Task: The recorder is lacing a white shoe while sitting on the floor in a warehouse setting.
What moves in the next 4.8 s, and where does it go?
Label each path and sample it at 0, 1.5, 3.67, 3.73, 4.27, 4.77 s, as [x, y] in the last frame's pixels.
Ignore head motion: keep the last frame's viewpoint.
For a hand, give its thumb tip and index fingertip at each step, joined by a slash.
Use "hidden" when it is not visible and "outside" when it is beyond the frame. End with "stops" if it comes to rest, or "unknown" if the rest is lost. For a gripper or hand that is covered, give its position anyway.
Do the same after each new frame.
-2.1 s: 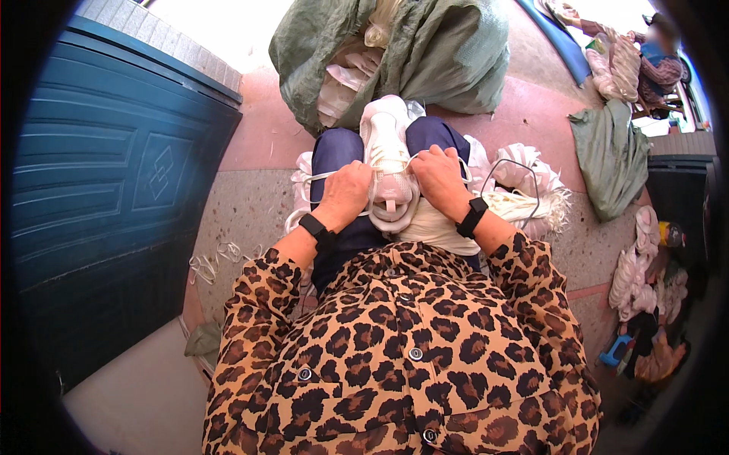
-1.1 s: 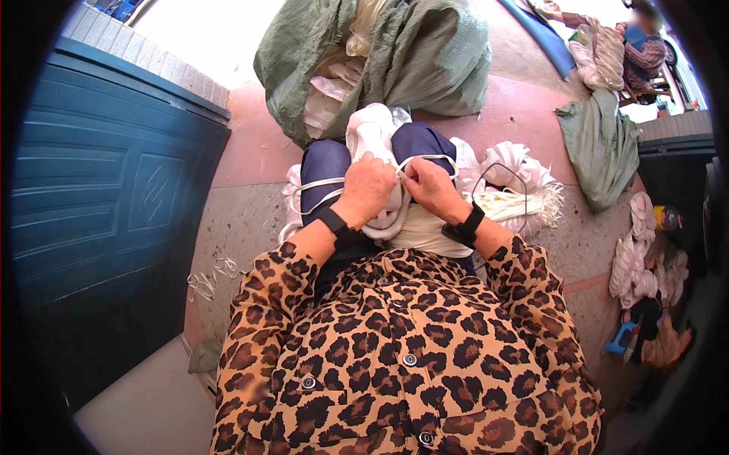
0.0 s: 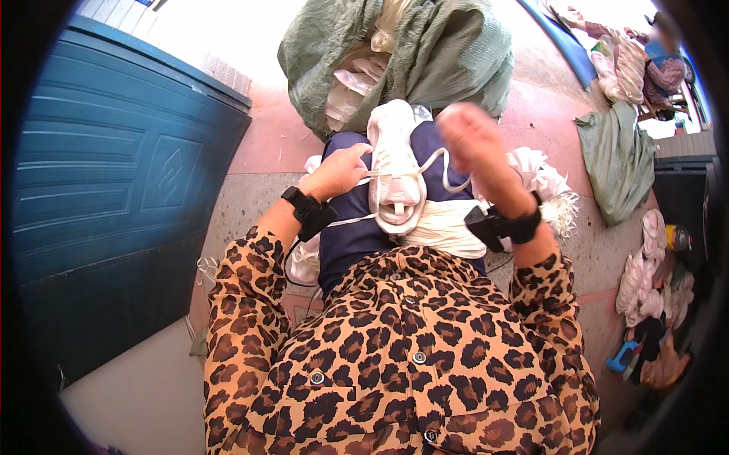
white shoelace: [412, 172] [421, 153] [393, 170] [394, 170] [398, 164] [400, 172]
left hand: [364, 168]/[368, 149] [340, 108]/[348, 116] [369, 193]/[369, 186] [370, 194]/[371, 187] [397, 161]/[392, 165] [314, 194]/[318, 194]
right hand: [449, 123]/[444, 127] [579, 67]/[561, 65] [427, 182]/[427, 174] [426, 183]/[425, 175] [408, 160]/[410, 159] [450, 172]/[452, 160]

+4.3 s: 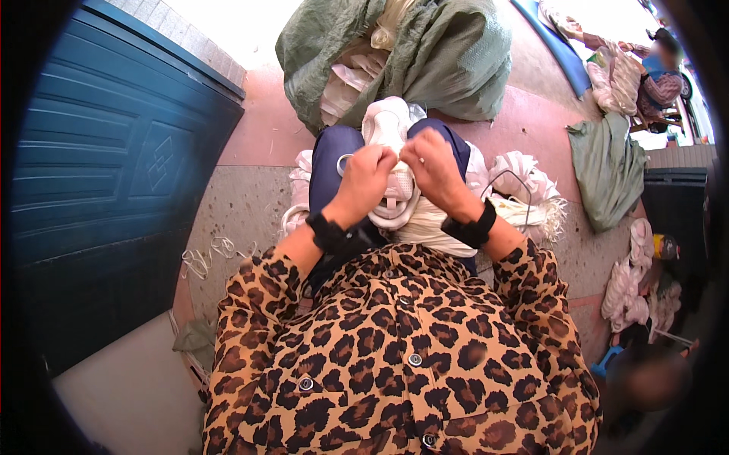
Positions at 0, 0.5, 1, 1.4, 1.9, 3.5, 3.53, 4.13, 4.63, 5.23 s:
white shoe upper with laces: [390, 163] [393, 164] [392, 161] [405, 149] [223, 97] hidden hidden hidden hidden hidden
white shoelace: [395, 160] [395, 170] [388, 163] [390, 139] hidden hidden hidden hidden hidden hidden
bundle of laced white shoe uppers: [300, 191] [300, 191] [300, 191] [300, 191] [256, 133] hidden hidden hidden hidden hidden
tied bundle of pink-and-white unlaced shoe uppers: [353, 82] [353, 82] [353, 82] [353, 82] [353, 82] [353, 82] [353, 82] [369, 74] [362, 77] [278, 37]
large green woven sack: [402, 63] [402, 63] [402, 63] [402, 63] [402, 63] [402, 63] [402, 63] [402, 63] [398, 44] [404, 54]
left hand: [394, 157]/[389, 161] [307, 188]/[311, 188] [331, 221]/[328, 219] [313, 173]/[305, 176] [179, 142]/[186, 145] [266, 104]/[266, 104] [285, 94]/[286, 95] [354, 79]/[353, 79] [339, 91]/[338, 89] [181, 21]/[189, 15]
right hand: [406, 156]/[408, 155] [446, 171]/[448, 160] [422, 162]/[408, 158] [439, 131]/[433, 139] [273, 2]/[272, 14] [501, 96]/[500, 101] [507, 108]/[505, 113] [505, 181]/[502, 187] [431, 46]/[422, 33] [440, 66]/[439, 67]

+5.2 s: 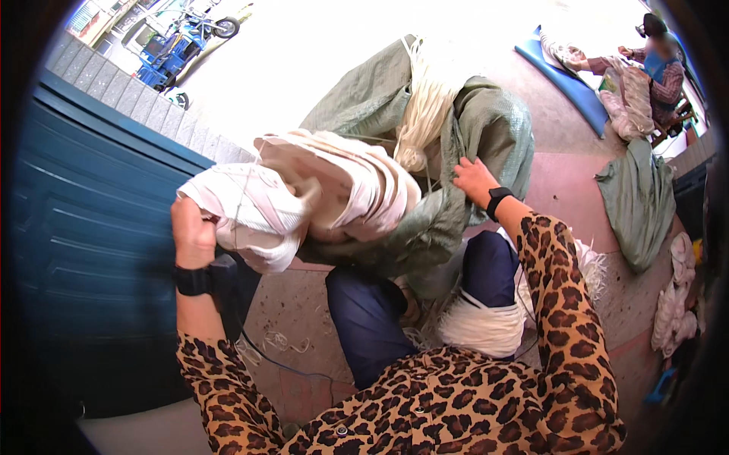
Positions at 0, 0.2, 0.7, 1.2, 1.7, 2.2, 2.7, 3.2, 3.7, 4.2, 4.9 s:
tied bundle of pink-and-white unlaced shoe uppers: [302, 193] [262, 187] [274, 285] [297, 351] [296, 339] [275, 347] [297, 342] [282, 341] [373, 340] [422, 269] [427, 269]
large green woven sack: [427, 165] [417, 160] [413, 154] [400, 203] stops
white tie cord: hidden hidden [393, 248] hidden hidden hidden [285, 208] [264, 314] [357, 285] [423, 259] [436, 255]
left hand: [199, 185]/[205, 175] [152, 199]/[156, 191] [140, 248]/[151, 236] [238, 408]/[231, 399] [228, 398]/[225, 393] [206, 393]/[207, 389] outside/[262, 449] [195, 389]/[192, 382] [165, 199]/[169, 172] [310, 267]/[319, 256] [424, 215]/[430, 207]
right hand: [465, 186]/[464, 186] [474, 191]/[474, 191] [439, 198]/[433, 195] [383, 250]/[361, 232] [513, 242]/[528, 253] [587, 235]/[594, 228] [314, 190]/[325, 172] [291, 314]/[317, 297] [487, 266]/[511, 257] [448, 306]/[459, 298] [460, 236]/[459, 228]

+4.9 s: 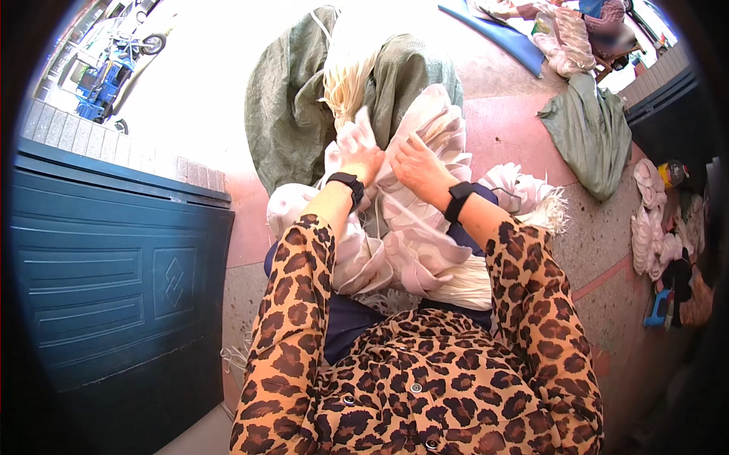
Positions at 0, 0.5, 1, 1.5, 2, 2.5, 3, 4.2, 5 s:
tied bundle of pink-and-white unlaced shoe uppers: [382, 210] [390, 227] [387, 231] [385, 232] [384, 231] [385, 231] [386, 239] [381, 236] [360, 224]
white tie cord: [387, 196] [384, 216] [384, 216] [388, 230] [369, 215] [351, 230] [391, 205] [375, 201] [375, 239]
left hand: [370, 164]/[374, 157] [340, 237]/[339, 233] [346, 254]/[344, 253] [364, 230]/[362, 216] [337, 213]/[351, 217] [284, 241]/[301, 244] [298, 207]/[316, 204] [365, 193]/[365, 219] [368, 243]/[380, 242]
right hand: [402, 169]/[399, 162] [457, 222]/[456, 221] [396, 216]/[398, 213] [403, 254]/[410, 254] [385, 196]/[377, 185] [395, 216]/[394, 212] [530, 131]/[519, 156] [383, 214]/[384, 219] [381, 250]/[382, 248]

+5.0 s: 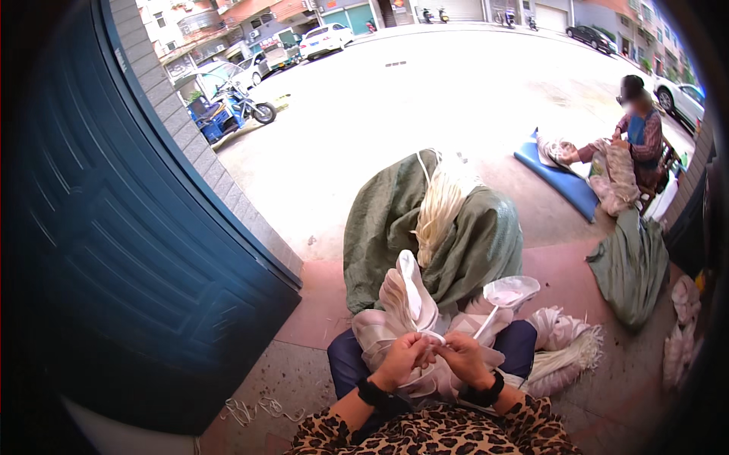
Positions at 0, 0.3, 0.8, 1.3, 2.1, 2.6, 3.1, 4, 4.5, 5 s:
white tie cord: [435, 337] [440, 330] [432, 336] [439, 337] [420, 325] [427, 338] [420, 343] [425, 330] [440, 328] [433, 331]
left hand: [429, 338]/[438, 340] [436, 347]/[442, 343] [444, 359]/[440, 358] [437, 342]/[439, 350] [432, 348]/[429, 348] [431, 340]/[433, 346] [410, 332]/[415, 339] [422, 324]/[428, 321] [435, 340]/[436, 331] [432, 338]/[431, 337]
right hand: [437, 345]/[438, 344] [450, 331]/[448, 339] [436, 341]/[442, 347] [446, 341]/[441, 347] [427, 312]/[435, 319] [433, 346]/[419, 367] [436, 343]/[432, 349] [429, 335]/[432, 335] [447, 325]/[438, 333] [438, 330]/[439, 326]

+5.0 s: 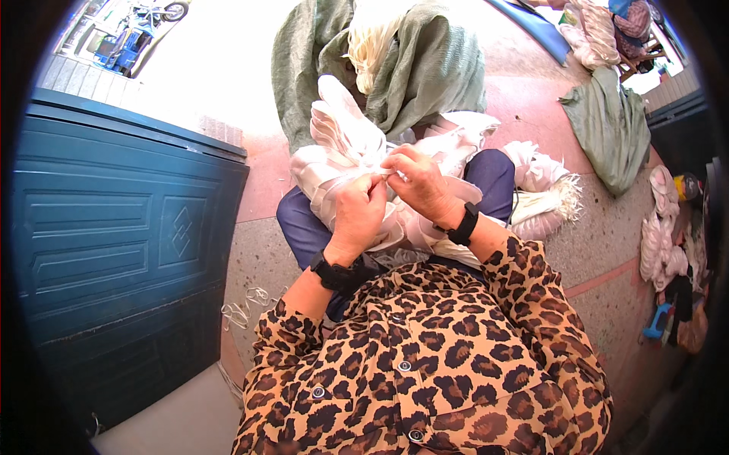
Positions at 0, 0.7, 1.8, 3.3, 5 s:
tied bundle of pink-and-white unlaced shoe uppers: [385, 174] [385, 172] [385, 174] [365, 178] [340, 88]
white tie cord: [382, 173] [383, 174] [381, 181] [381, 225] hidden
left hand: [383, 182]/[382, 181] [380, 177]/[384, 179] [354, 189]/[358, 182] [393, 254]/[394, 243] [210, 90]/[197, 66]
right hand: [389, 171]/[388, 166] [394, 176]/[398, 172] [403, 178]/[407, 172] [338, 142]/[354, 147] unknown

